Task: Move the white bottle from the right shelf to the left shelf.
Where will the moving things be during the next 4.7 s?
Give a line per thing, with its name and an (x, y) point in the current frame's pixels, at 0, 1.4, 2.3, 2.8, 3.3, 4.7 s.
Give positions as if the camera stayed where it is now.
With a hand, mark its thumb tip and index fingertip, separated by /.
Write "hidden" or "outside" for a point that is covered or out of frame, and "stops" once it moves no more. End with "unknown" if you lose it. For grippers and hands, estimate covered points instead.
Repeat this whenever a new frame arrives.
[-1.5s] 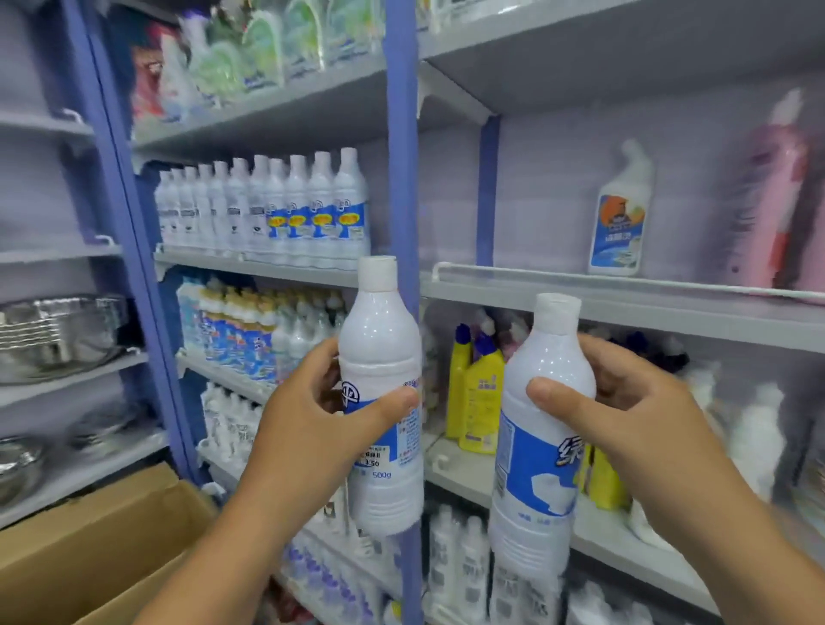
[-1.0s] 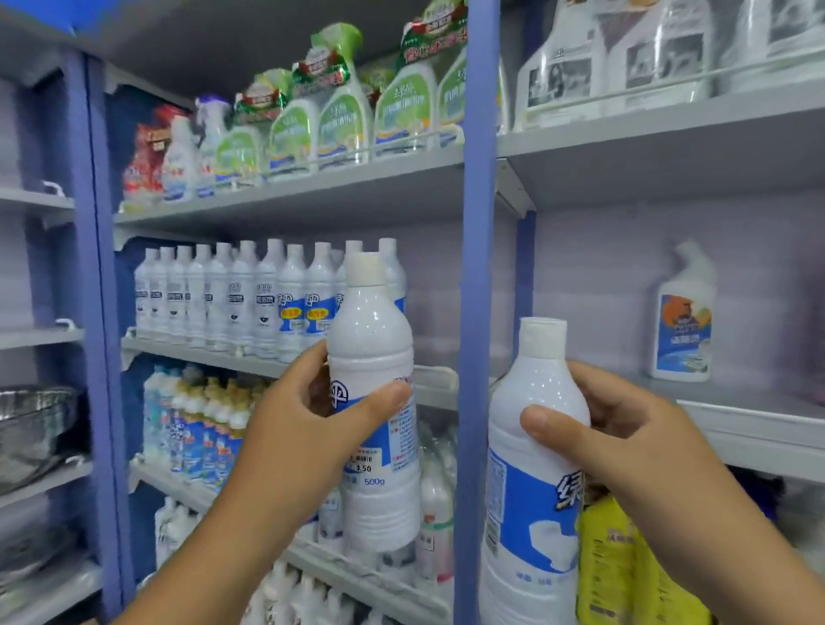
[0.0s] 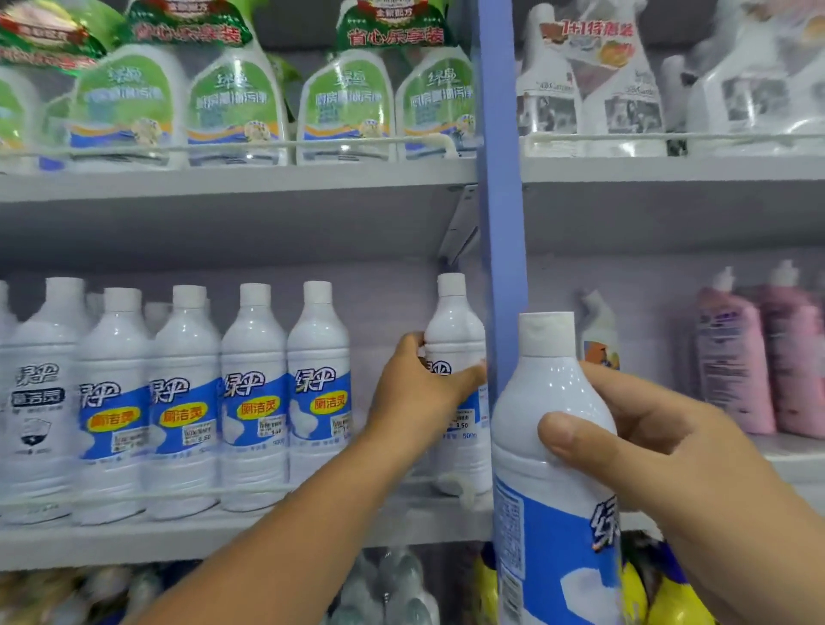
white round bottle with blue label: (456, 384) (452, 387) (448, 389) (446, 389) (445, 389) (438, 387)
white round bottle with blue label: (554, 496) (380, 343) (378, 395) stops
left hand: (485, 363)/(449, 341) (414, 306)/(386, 272) (402, 295)/(377, 306) (388, 300)/(390, 297) (389, 298)/(390, 297) (302, 284)/(293, 286)
right hand: (567, 473)/(519, 371) (403, 237)/(410, 244) unknown

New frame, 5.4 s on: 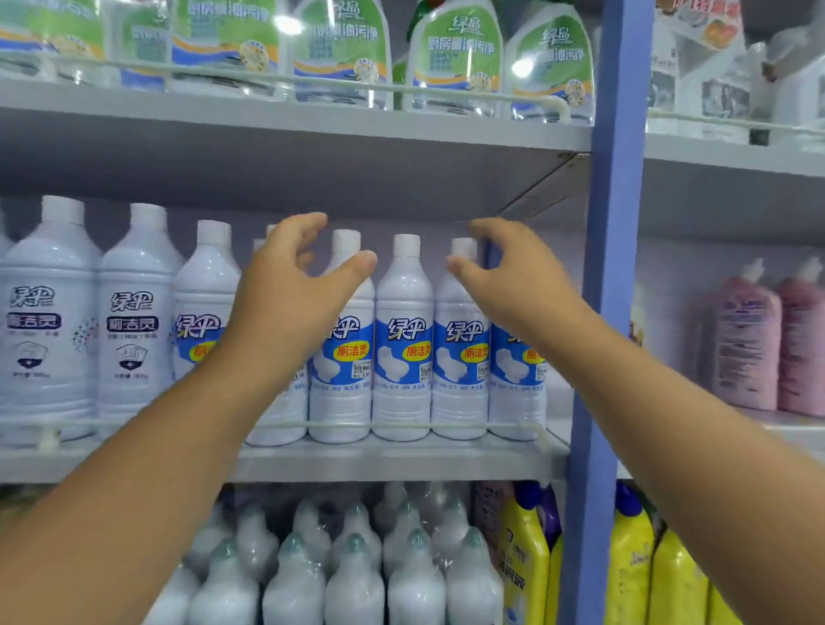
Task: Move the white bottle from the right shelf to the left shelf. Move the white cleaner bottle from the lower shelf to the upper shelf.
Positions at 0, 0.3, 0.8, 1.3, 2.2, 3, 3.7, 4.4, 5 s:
white angled-neck cleaner bottle: hidden (805, 604) (805, 604) (805, 604) (819, 595) (791, 607) outside outside (639, 341)
white angled-neck cleaner bottle: hidden hidden (824, 568) (824, 568) (824, 568) outside outside outside (750, 347)
left hand: (366, 247)/(326, 207) (456, 470)/(383, 404) outside outside outside/(791, 588) outside/(782, 600) outside outside (659, 343)/(629, 324)
right hand: (451, 255)/(470, 220) (557, 486)/(563, 415) outside outside outside/(815, 552) outside outside outside (739, 358)/(712, 345)

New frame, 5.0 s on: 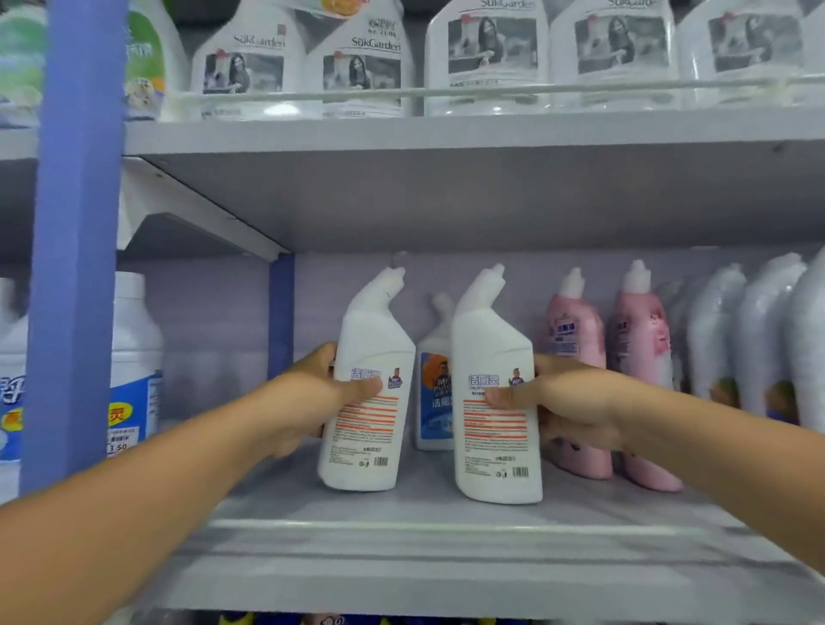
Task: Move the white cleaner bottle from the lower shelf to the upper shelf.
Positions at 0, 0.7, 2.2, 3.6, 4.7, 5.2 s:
white angled-neck cleaner bottle: (369, 384) (379, 387) (384, 377) (379, 379) (388, 379) (397, 372)
white angled-neck cleaner bottle: (494, 389) (487, 387) (450, 387) (441, 375) (447, 376) (463, 388)
left hand: (385, 387)/(369, 362) (397, 340)/(382, 317) (392, 377)/(384, 333) (383, 378)/(380, 340) (389, 366)/(377, 339) (576, 299)/(523, 279)
right hand: (487, 405)/(477, 386) (474, 321)/(477, 318) (437, 295)/(466, 305) (434, 354)/(455, 331) (460, 356)/(477, 353) (611, 282)/(637, 259)

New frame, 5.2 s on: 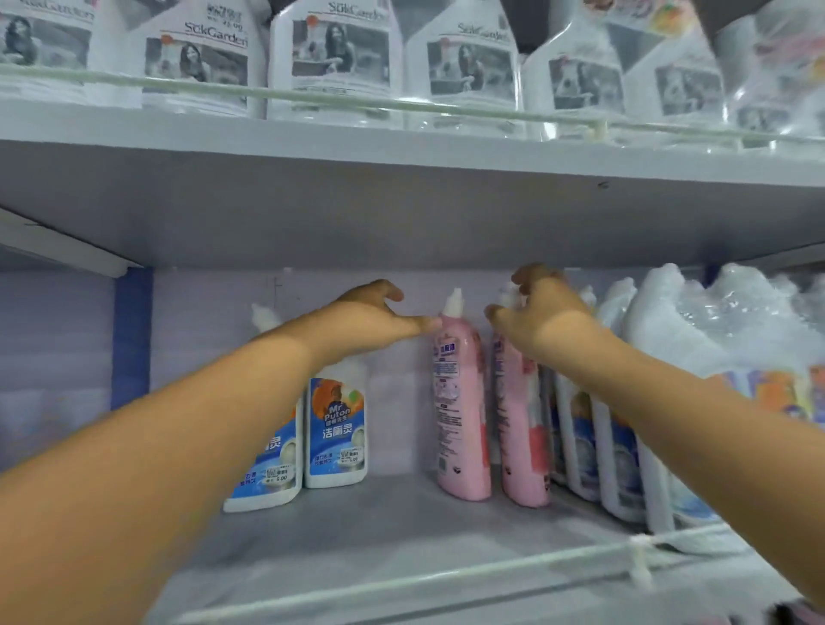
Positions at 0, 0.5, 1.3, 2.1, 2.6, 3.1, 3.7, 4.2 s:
pink cleaner bottle: (460, 399) (435, 402) (377, 392) outside outside outside stops
pink cleaner bottle: (521, 402) (517, 398) (504, 377) outside outside outside outside outside
left hand: (451, 321)/(409, 299) (461, 382)/(432, 306) (418, 377)/(376, 344) outside outside outside outside outside
right hand: (488, 302)/(512, 280) (493, 359)/(506, 348) (486, 374)/(505, 348) outside outside outside outside outside

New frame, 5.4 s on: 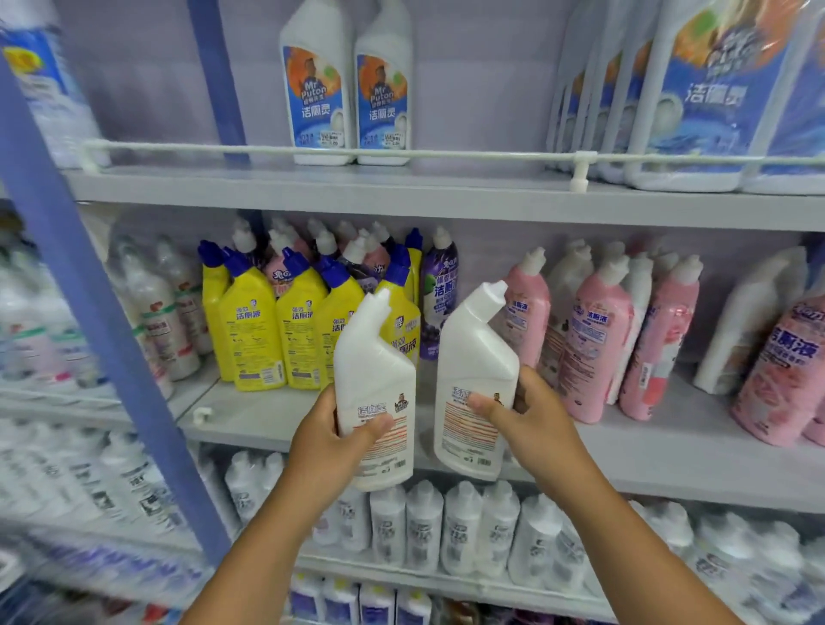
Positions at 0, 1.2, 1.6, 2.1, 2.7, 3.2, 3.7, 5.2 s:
white angled-neck cleaner bottle: (375, 393) (303, 45) (332, 104) (335, 111) (342, 121) (340, 122) (332, 128) (345, 134)
white angled-neck cleaner bottle: (474, 384) outside (414, 83) (402, 87) (403, 98) (415, 102) (401, 108) (405, 116)
left hand: (386, 416)/(371, 390) (275, 2)/outside (306, 77)/(297, 39) (296, 83)/(304, 60) outside outside outside (311, 33)/outside
right hand: (472, 397)/(483, 371) outside (384, 45)/(389, 44) (376, 58)/(376, 57) outside outside outside outside

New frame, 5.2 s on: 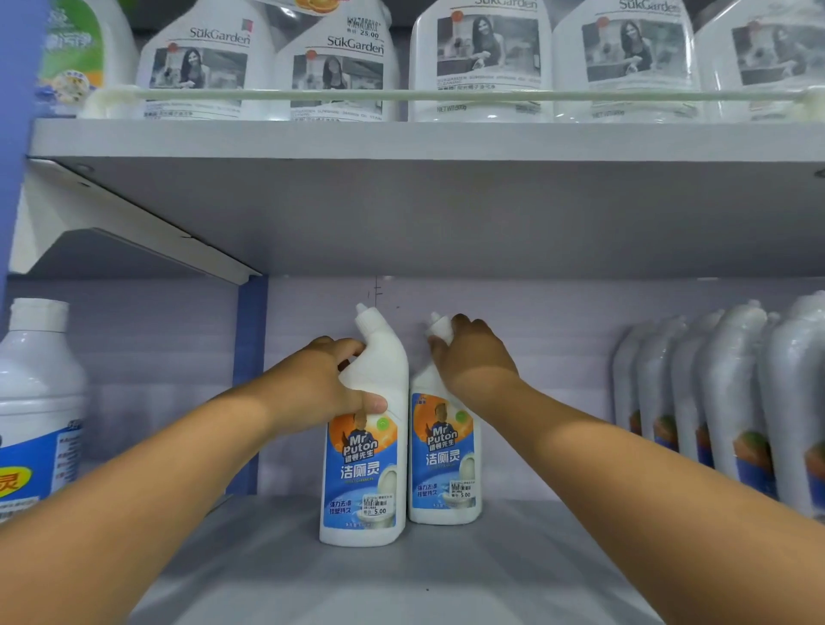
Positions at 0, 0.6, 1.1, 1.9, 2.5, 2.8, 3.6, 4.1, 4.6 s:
white angled-neck cleaner bottle: (365, 432) (357, 434) (351, 436) (374, 427) (321, 388) (321, 388) (321, 388) hidden hidden
white angled-neck cleaner bottle: (445, 428) (438, 427) (433, 428) (444, 422) (409, 397) (409, 397) (409, 397) hidden hidden
left hand: (388, 396)/(376, 355) (380, 423)/(361, 400) (372, 442)/(359, 406) (367, 428)/(341, 414) (698, 504)/(549, 452) outside outside outside outside
right hand: (435, 329)/(451, 329) (436, 428)/(449, 421) (435, 431)/(449, 420) (437, 440)/(457, 433) outside/(766, 457) outside outside outside outside

